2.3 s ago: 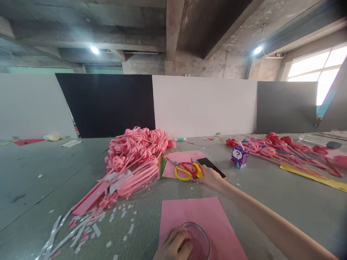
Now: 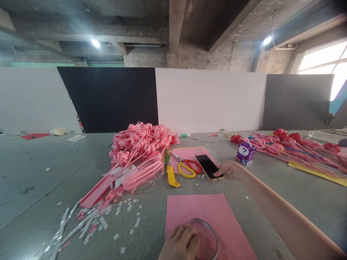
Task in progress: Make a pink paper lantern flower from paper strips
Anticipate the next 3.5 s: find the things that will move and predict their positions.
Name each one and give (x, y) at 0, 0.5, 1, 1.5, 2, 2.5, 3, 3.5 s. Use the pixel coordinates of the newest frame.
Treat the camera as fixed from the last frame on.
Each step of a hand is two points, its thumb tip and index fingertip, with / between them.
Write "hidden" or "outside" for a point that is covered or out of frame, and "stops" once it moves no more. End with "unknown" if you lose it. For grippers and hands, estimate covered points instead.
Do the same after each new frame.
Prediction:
thin white tape roll: (202, 239) (203, 240) (196, 224) (199, 233) (203, 228) (196, 219) stops
left hand: (198, 242)/(197, 243) (197, 243)/(197, 246) (185, 244)/(197, 244) (181, 236)/(188, 213) (196, 244)/(197, 222) (187, 229)/(188, 208) (188, 224)/(188, 208) (188, 224)/(189, 209)

